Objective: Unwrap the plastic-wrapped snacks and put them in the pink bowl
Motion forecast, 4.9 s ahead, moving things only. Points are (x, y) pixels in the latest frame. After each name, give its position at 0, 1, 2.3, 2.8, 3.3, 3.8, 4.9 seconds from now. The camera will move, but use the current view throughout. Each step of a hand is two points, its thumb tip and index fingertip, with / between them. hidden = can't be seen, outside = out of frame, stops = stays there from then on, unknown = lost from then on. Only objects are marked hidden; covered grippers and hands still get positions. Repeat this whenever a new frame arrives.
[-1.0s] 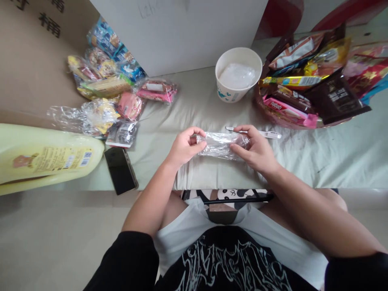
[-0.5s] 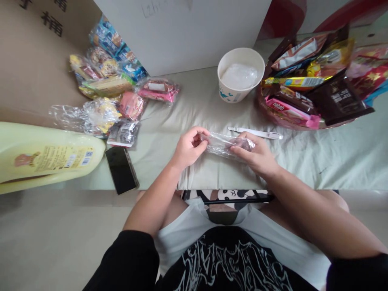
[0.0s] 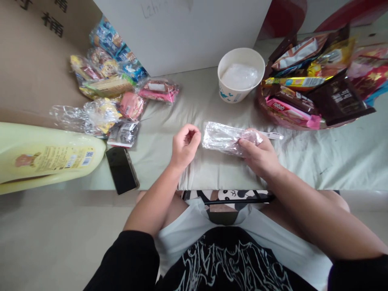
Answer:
clear plastic wrapper: (229, 140) (225, 142) (220, 156) (221, 153) (218, 152) (218, 152) (216, 141)
left hand: (201, 133)/(199, 137) (222, 152)/(224, 137) (220, 157)/(219, 152) (217, 155)/(219, 139) (217, 149)/(217, 142) (218, 148)/(217, 142) (209, 131)/(204, 137)
right hand: (236, 140)/(239, 142) (228, 152)/(223, 146) (222, 158)/(233, 157) (227, 147)/(229, 145) (227, 153)/(227, 144) (227, 152)/(225, 143) (224, 155)/(224, 134)

